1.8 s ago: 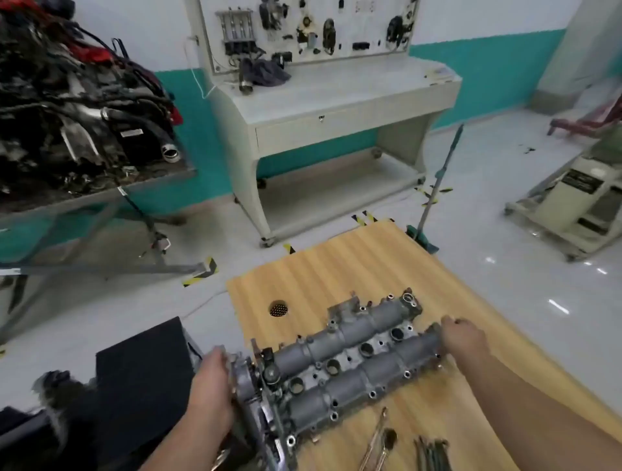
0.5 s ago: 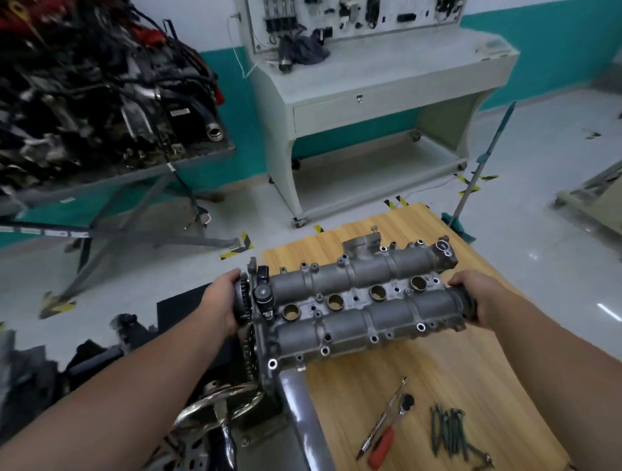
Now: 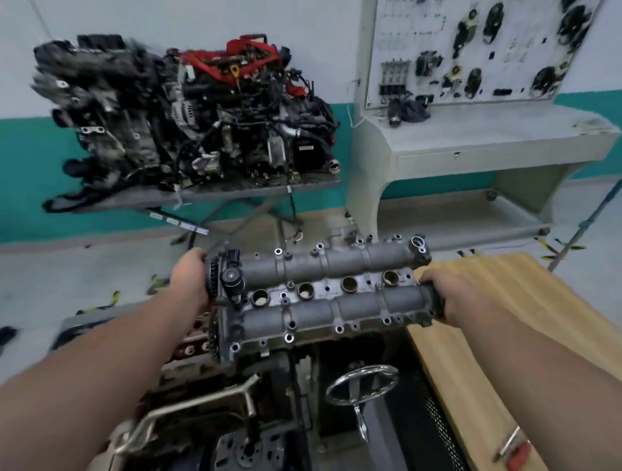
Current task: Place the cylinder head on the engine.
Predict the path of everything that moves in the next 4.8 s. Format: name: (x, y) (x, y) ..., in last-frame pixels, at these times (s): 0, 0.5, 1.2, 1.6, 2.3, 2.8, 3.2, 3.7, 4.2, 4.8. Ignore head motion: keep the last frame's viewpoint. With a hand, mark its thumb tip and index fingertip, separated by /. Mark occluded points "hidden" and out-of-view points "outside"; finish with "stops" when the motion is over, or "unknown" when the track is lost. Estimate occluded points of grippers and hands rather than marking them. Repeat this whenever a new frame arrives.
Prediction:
grey aluminium cylinder head: (319, 296) (137, 316) (130, 335) (132, 338) (131, 339) (131, 338) (129, 339) (132, 339) (136, 338) (131, 339)
left hand: (209, 255)/(219, 256) (3, 291)/(12, 296) (25, 311)/(32, 313) (29, 317)/(36, 320) (32, 315)/(54, 333) (29, 315)/(49, 338) (41, 308)/(46, 322) (38, 310)/(42, 321) (43, 307)/(48, 319) (39, 311)/(40, 320)
right hand: (419, 284)/(421, 287) (246, 291)/(249, 294) (228, 318)/(230, 319) (224, 319)/(225, 322) (216, 312)/(229, 324) (218, 315)/(229, 324) (221, 316)/(227, 324) (224, 316)/(232, 324) stops

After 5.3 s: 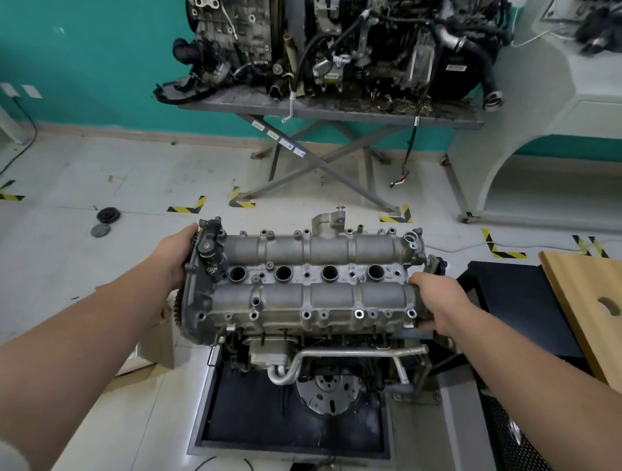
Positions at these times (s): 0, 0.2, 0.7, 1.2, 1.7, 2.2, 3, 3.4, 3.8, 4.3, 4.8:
left hand: (201, 225)/(207, 240) (200, 222)/(207, 240) (191, 219)/(183, 224) (309, 343)/(301, 304) (303, 346)/(300, 294) (310, 336)/(305, 284) (314, 327)/(309, 276) (310, 334)/(305, 282) (311, 331)/(307, 279) (277, 318)/(286, 268) (276, 309)/(279, 282)
right hand: (406, 281)/(409, 289) (403, 277)/(406, 284) (406, 281)/(413, 288) (408, 279)/(412, 294) (407, 279)/(412, 294) (404, 282)/(406, 293) (404, 279)/(407, 289) (406, 279)/(409, 289) (405, 281)/(408, 291) (429, 267)/(427, 286) (439, 282)/(428, 294)

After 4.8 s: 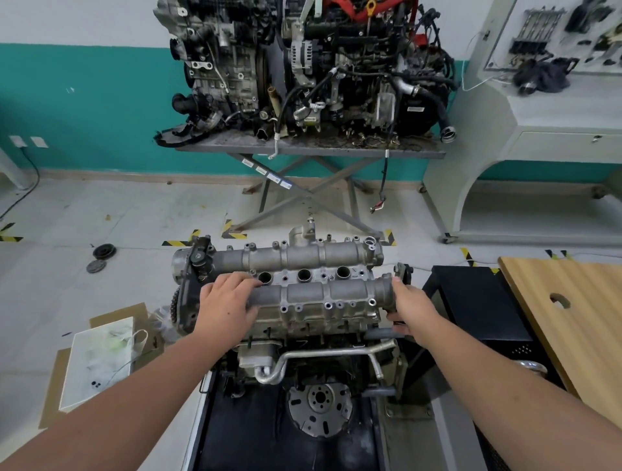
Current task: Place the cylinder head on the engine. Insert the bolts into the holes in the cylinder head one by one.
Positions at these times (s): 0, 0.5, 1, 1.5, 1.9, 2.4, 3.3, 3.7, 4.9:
bunch of dark bolts: hidden outside outside outside outside outside outside outside (340, 319)
left hand: (257, 305)/(260, 283) (503, 356)/(502, 338) outside outside outside outside outside outside (341, 303)/(351, 305)
right hand: (395, 276)/(389, 289) (530, 356)/(525, 376) outside outside outside outside outside outside (335, 289)/(325, 308)

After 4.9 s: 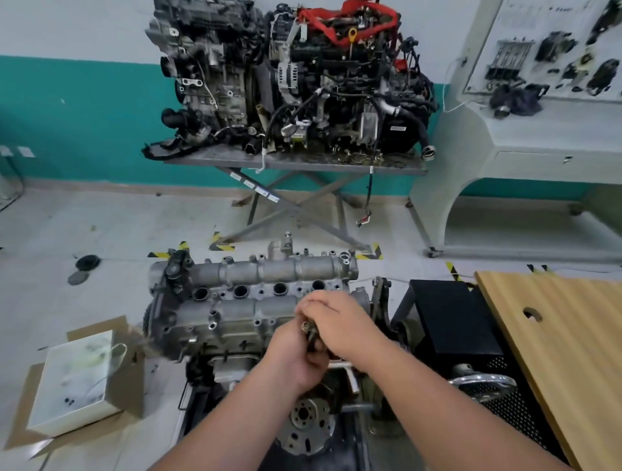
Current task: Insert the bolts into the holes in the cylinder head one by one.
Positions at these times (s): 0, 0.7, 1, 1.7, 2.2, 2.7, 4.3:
bunch of dark bolts: (310, 332) (327, 328) (308, 303) (283, 303) (274, 315) (290, 367) outside
long dark bolt: hidden hidden (313, 286) (328, 299) (333, 321) hidden hidden
left hand: (314, 316)/(322, 318) (335, 302)/(338, 313) (319, 277)/(323, 295) (294, 277)/(291, 299) (285, 290)/(282, 316) (298, 336)/(298, 368) outside
right hand: (304, 302)/(294, 321) (327, 308)/(327, 303) (313, 278)/(319, 274) (318, 288)/(315, 284) (319, 308)/(316, 303) (339, 345)/(339, 344) outside

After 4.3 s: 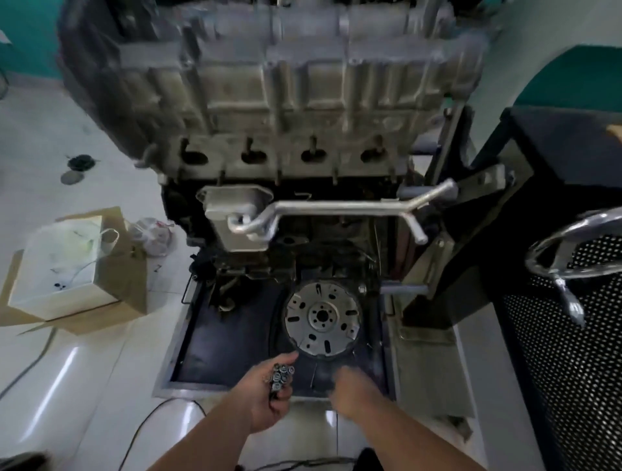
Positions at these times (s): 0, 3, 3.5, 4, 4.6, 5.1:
bunch of dark bolts: (281, 377) hidden hidden hidden (301, 8) outside
long dark bolt: hidden hidden hidden hidden (354, 27) (336, 34)

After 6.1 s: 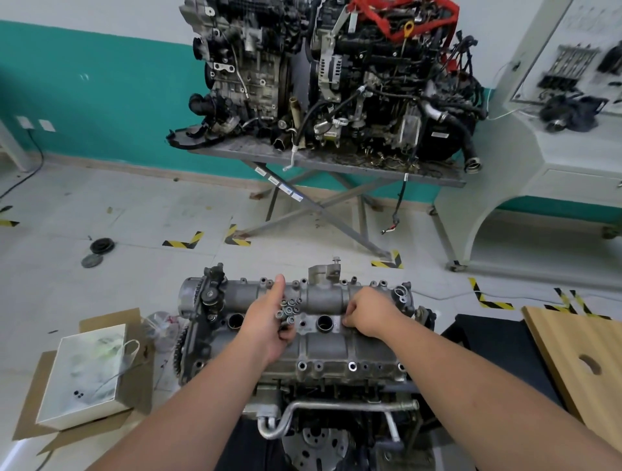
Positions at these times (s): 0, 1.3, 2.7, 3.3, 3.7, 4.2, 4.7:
bunch of dark bolts: (288, 311) (265, 297) (271, 301) (325, 302) (359, 305) (340, 311) (338, 313)
left hand: (286, 275)/(284, 298) (250, 276)/(260, 293) (253, 274)/(261, 297) (311, 281)/(328, 295) (342, 288)/(359, 310) (331, 288)/(336, 304) (328, 289)/(334, 307)
right hand: (345, 322)/(347, 323) (311, 314)/(302, 312) (301, 327)/(310, 314) (323, 315)/(322, 290) (369, 317)/(372, 316) (421, 338)/(419, 338) (423, 347)/(420, 349)

